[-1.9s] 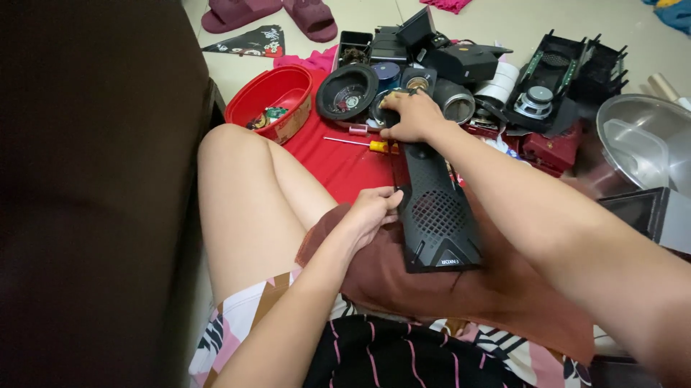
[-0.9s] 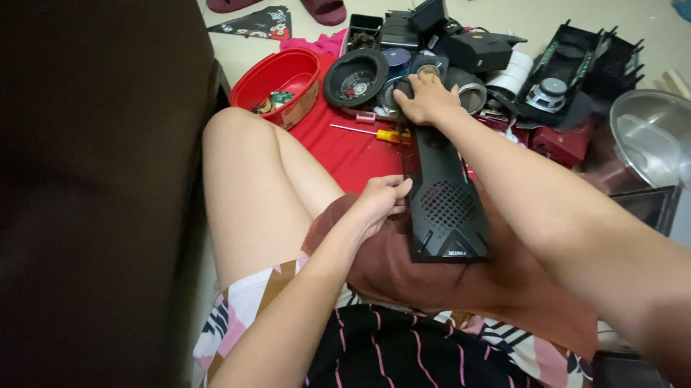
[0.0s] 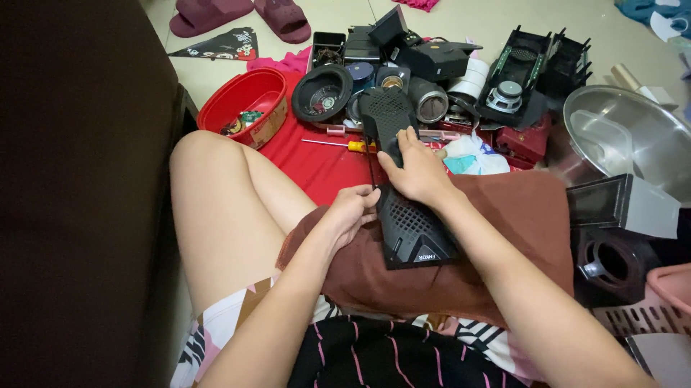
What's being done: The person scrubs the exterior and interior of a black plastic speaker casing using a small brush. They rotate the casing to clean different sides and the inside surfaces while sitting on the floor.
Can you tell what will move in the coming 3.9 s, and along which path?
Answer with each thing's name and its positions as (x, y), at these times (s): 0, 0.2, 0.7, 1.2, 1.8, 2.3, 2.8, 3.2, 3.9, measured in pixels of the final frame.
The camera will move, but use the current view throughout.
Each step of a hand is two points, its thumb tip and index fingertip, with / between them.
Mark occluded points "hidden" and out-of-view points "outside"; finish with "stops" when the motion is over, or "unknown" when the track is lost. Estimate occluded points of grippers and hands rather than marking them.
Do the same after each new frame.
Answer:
right hand: (379, 156)/(402, 135) (375, 144)/(400, 118) (368, 128)/(398, 98) (361, 129)/(391, 97) (404, 188)/(424, 175) (425, 163)/(429, 163) (422, 148)/(429, 149) (415, 152)/(426, 152) (421, 150)/(426, 148)

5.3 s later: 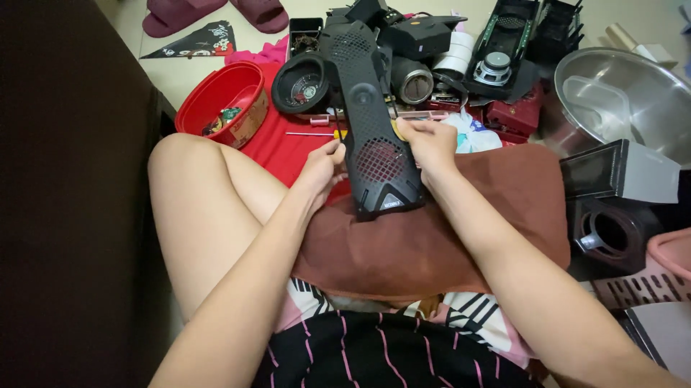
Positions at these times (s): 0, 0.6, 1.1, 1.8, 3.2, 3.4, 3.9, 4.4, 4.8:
black plastic speaker casing: (369, 119) (358, 126) (374, 116) (372, 118) (374, 121) (368, 124) (375, 120) (384, 110) (385, 108)
yellow sandpaper piece: (399, 129) (392, 183) (394, 178) (395, 171) (395, 171) (367, 182) (356, 192) (360, 185) (359, 164)
left hand: (345, 144)/(346, 139) (351, 153)/(346, 162) (357, 153)/(351, 147) (365, 168)/(354, 142) (415, 202)/(389, 163) (400, 209)/(364, 183) (394, 201)/(352, 194) (407, 202)/(360, 191) (407, 184)/(359, 167)
right hand: (400, 120)/(406, 123) (381, 182)/(400, 157) (425, 142)/(427, 139) (384, 170)/(410, 156) (407, 143)/(390, 164) (403, 140)/(392, 159) (413, 141)/(410, 165) (411, 137)/(402, 162) (415, 131)/(401, 160)

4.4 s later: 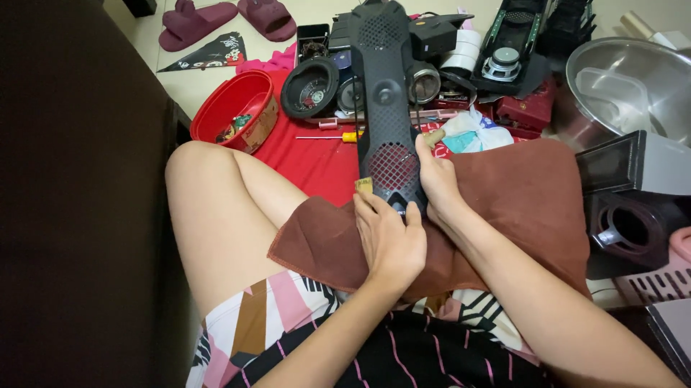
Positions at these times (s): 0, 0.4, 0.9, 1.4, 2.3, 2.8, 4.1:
black plastic speaker casing: (387, 111) (387, 109) (367, 117) (366, 133) (358, 147) (386, 133) (364, 123)
yellow sandpaper piece: (364, 186) (362, 165) (342, 135) (323, 107) (340, 104) (350, 102) (354, 178)
left hand: (411, 202)/(365, 192) (410, 184)/(363, 168) (385, 142)/(343, 133) (341, 107)/(325, 108) (290, 89)/(285, 84) (347, 119)/(354, 106) (339, 183)/(340, 180)
right hand: (414, 136)/(407, 162) (417, 130)/(405, 160) (406, 142)/(399, 167) (400, 150)/(398, 175) (394, 161)/(391, 182) (411, 145)/(410, 171) (388, 156)/(393, 151)

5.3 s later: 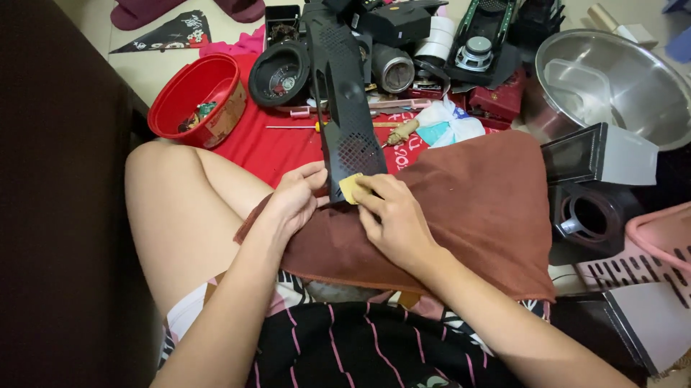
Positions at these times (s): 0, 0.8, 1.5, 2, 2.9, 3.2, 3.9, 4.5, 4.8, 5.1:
black plastic speaker casing: (345, 110) (344, 109) (344, 104) (343, 100) (344, 99) (343, 106) (332, 98) (325, 101) (340, 100) (340, 101)
yellow sandpaper piece: (351, 188) (366, 185) (329, 174) (322, 151) (328, 195) (365, 169) (354, 175) (355, 170) (361, 160) (361, 153)
left hand: (328, 171)/(333, 161) (326, 170)/(331, 162) (328, 174)/(336, 158) (322, 181)/(333, 163) (319, 148)/(331, 166) (328, 147)/(337, 164) (324, 152)/(330, 154) (284, 135)/(320, 143) (294, 137)/(327, 148) (298, 137)/(329, 152)
right hand: (361, 204)/(351, 195) (370, 199)/(367, 198) (330, 191)/(323, 180) (323, 156)/(320, 151) (329, 199)/(345, 193) (361, 172)/(377, 167) (344, 177)/(362, 164) (344, 175)/(361, 168) (354, 161)/(361, 163) (353, 153)/(352, 156)

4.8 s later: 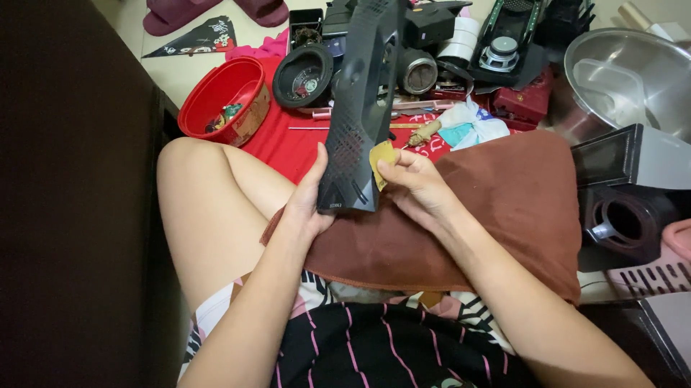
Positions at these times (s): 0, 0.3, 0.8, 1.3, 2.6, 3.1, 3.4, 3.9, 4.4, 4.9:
black plastic speaker casing: (362, 102) (362, 103) (372, 107) (371, 106) (393, 125) (404, 136) (395, 130) stops
yellow sandpaper piece: (382, 163) (383, 155) (381, 159) (387, 147) (418, 130) (444, 117) (416, 133) (420, 128) (423, 128) (419, 135)
left hand: (316, 139)/(348, 151) (320, 139)/(349, 154) (333, 146)/(353, 160) (338, 149)/(350, 162) (361, 162)/(363, 176) (365, 167)/(365, 180) (359, 164)/(362, 179) (363, 167)/(363, 179) stops
right hand: (375, 163)/(383, 165) (375, 155)/(373, 158) (375, 157)/(372, 162) (381, 147)/(392, 152) (414, 126)/(411, 126) (440, 104)/(429, 128) (410, 129)/(405, 132) (418, 128)/(415, 133) (419, 124)/(436, 118) (417, 127)/(428, 130)

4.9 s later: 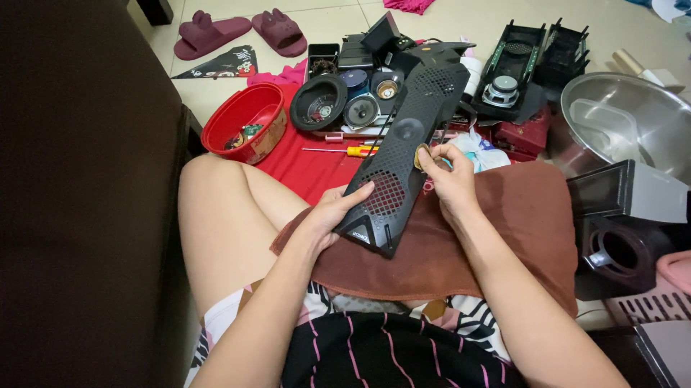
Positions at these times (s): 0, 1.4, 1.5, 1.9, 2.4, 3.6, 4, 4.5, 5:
black plastic speaker casing: (401, 152) (397, 146) (399, 146) (395, 145) (401, 151) (394, 142) (395, 141) (391, 136) (360, 128)
yellow sandpaper piece: (421, 156) (410, 163) (411, 161) (402, 170) (413, 151) (404, 191) (404, 196) (386, 149) (364, 140)
left hand: (372, 184)/(370, 193) (370, 176)/(366, 190) (371, 178)/(368, 190) (368, 176)/(366, 190) (373, 182)/(370, 194) (363, 174)/(365, 189) (360, 176)/(365, 189) (368, 176)/(370, 187) (339, 163)/(354, 178)
right hand: (419, 148)/(429, 152) (408, 160)/(413, 157) (411, 156)/(413, 158) (395, 165)/(405, 152) (416, 148)/(415, 164) (398, 191)/(402, 150) (399, 196)/(403, 152) (391, 144)/(398, 148) (365, 137)/(373, 131)

